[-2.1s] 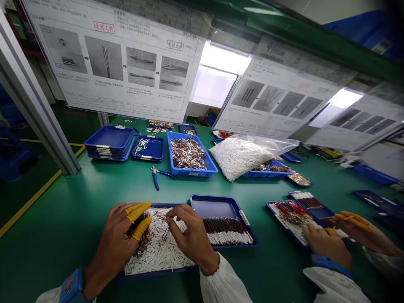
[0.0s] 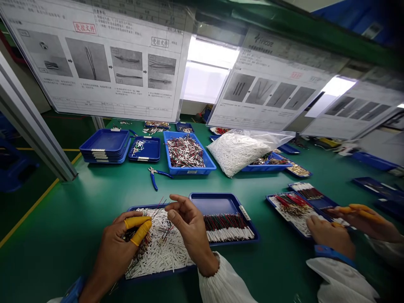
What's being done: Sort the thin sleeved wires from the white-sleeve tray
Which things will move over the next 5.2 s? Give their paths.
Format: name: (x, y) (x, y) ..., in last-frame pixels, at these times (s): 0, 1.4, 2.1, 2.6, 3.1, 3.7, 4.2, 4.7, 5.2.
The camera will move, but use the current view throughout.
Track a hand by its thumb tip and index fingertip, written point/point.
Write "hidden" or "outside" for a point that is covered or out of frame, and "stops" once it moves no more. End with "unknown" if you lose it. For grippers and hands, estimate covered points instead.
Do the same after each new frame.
thin red and black wire: (158, 210) (159, 221) (157, 228) (152, 209) (141, 202) (147, 205) (148, 208) stops
left hand: (150, 225)/(150, 220) (150, 227)/(151, 226) (153, 232)/(152, 236) (147, 223)/(147, 228) (136, 214)/(136, 212) (143, 221)/(143, 220) stops
right hand: (168, 210)/(169, 197) (169, 209)/(169, 218) (159, 218)/(161, 209) (177, 204)/(179, 201) (115, 286)/(115, 287) (159, 213)/(159, 204) (171, 201)/(170, 207) (164, 215)/(163, 221) (164, 213)/(163, 220)

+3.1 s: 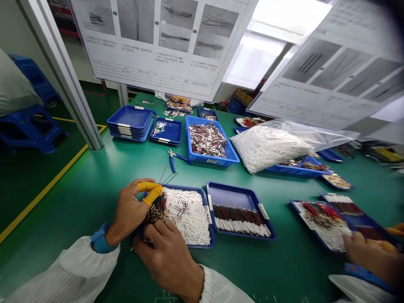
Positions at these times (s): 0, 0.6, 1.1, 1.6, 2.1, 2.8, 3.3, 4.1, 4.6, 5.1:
thin red and black wire: (164, 179) (170, 183) (170, 186) (171, 186) (171, 186) (172, 186) (178, 190) stops
small white sleeve: hidden hidden hidden hidden (184, 194) (175, 196) (198, 186) (199, 185) (196, 187) (194, 189)
left hand: (159, 189)/(158, 187) (165, 196)/(164, 196) (166, 198)/(166, 198) (166, 199)/(166, 197) (166, 198)/(166, 196) (166, 197)/(165, 195) (168, 199)/(168, 197) (170, 203)/(169, 201) stops
right hand: (137, 243)/(137, 245) (184, 192)/(182, 184) (195, 184)/(193, 189) (182, 196)/(180, 201) (186, 193)/(184, 199) (177, 197)/(173, 195) (201, 184)/(199, 184) (200, 184)/(197, 181) (197, 187)/(195, 184) (195, 189)/(195, 185)

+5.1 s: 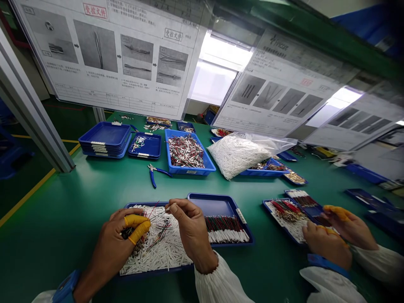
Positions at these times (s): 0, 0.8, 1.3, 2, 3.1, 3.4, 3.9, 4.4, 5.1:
thin red and black wire: (155, 212) (158, 216) (156, 214) (154, 212) (156, 212) (158, 212) (157, 212) (152, 217) (203, 214)
small white sleeve: (170, 206) (169, 204) (166, 207) (162, 213) (153, 217) (151, 221) (153, 222) (151, 220) (198, 218)
left hand: (148, 224)/(148, 222) (151, 228)/(150, 228) (148, 224)/(148, 224) (147, 222)/(147, 221) (149, 226)/(151, 224) (148, 226)/(150, 224) (151, 228)/(150, 224) (143, 226)/(148, 221) (145, 226)/(143, 208)
right hand: (170, 206)/(170, 201) (172, 201)/(169, 199) (173, 203)/(167, 196) (161, 212)/(160, 200) (156, 214)/(154, 215) (149, 221)/(151, 223) (152, 218)/(155, 221) (152, 219)/(153, 208) (197, 214)/(196, 220)

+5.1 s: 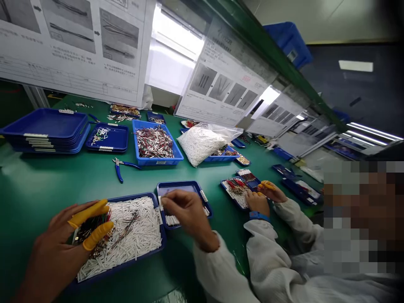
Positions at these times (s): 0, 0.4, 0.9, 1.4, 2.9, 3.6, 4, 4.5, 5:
bundle of red and black wires: (95, 232) (93, 232) (88, 236) (90, 234) (86, 240) (87, 241) (87, 239) (88, 240) (91, 237)
thin red and black wire: (165, 200) (185, 211) hidden hidden hidden hidden hidden hidden hidden
thin red and black wire: hidden hidden (128, 226) (122, 228) (118, 212) (121, 213) (117, 210) (119, 212) (113, 205)
small white sleeve: (161, 205) (185, 218) hidden hidden hidden hidden hidden hidden hidden
left hand: (106, 224)/(103, 206) (102, 221)/(102, 206) (100, 217)/(99, 203) (108, 223)/(111, 210) (108, 224)/(111, 224) (110, 226)/(112, 226) (107, 225)/(110, 223) (111, 228)/(114, 228) (103, 221)/(106, 217)
right hand: (160, 201)/(160, 206) (185, 209)/(186, 214) (140, 220)/(134, 221) (132, 214)/(127, 219) (126, 201)/(125, 207) (134, 196)/(131, 201) (125, 204)/(125, 211) (126, 201)/(128, 209) (133, 208)/(131, 212)

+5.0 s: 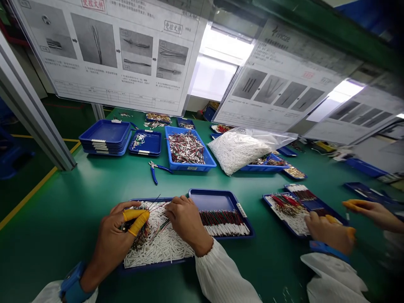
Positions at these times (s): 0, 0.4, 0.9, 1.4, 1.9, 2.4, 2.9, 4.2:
small white sleeve: hidden (168, 205) (173, 201) (157, 210) (174, 201) (174, 201) (173, 203) (172, 204)
right hand: (168, 210)/(166, 214) (168, 207)/(168, 213) (173, 199)/(171, 198) (156, 214)/(152, 208) (172, 201)/(171, 202) (174, 202)/(174, 201) (172, 203)/(172, 201) (173, 203)/(170, 200)

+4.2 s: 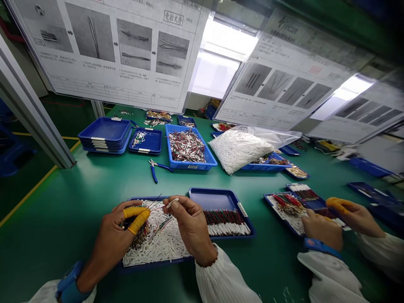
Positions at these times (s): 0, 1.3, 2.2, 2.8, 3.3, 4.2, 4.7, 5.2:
thin red and black wire: (156, 204) (160, 207) (161, 208) (160, 210) (160, 210) (158, 215) (163, 211) (160, 208)
small white sleeve: (172, 203) (177, 199) (180, 197) (175, 200) (174, 201) (154, 216) stops
left hand: (147, 214)/(148, 211) (150, 218)/(151, 214) (151, 220)/(152, 218) (152, 221)/(153, 218) (152, 221)/(152, 219) (151, 220)/(154, 218) (152, 222)/(154, 219) (151, 219)/(152, 215)
right hand: (173, 201)/(170, 198) (178, 197)/(176, 195) (179, 195)/(176, 194) (176, 200)/(169, 197) (175, 200)/(169, 198) (156, 212)/(154, 210) (156, 212)/(157, 217) (161, 208)/(160, 212)

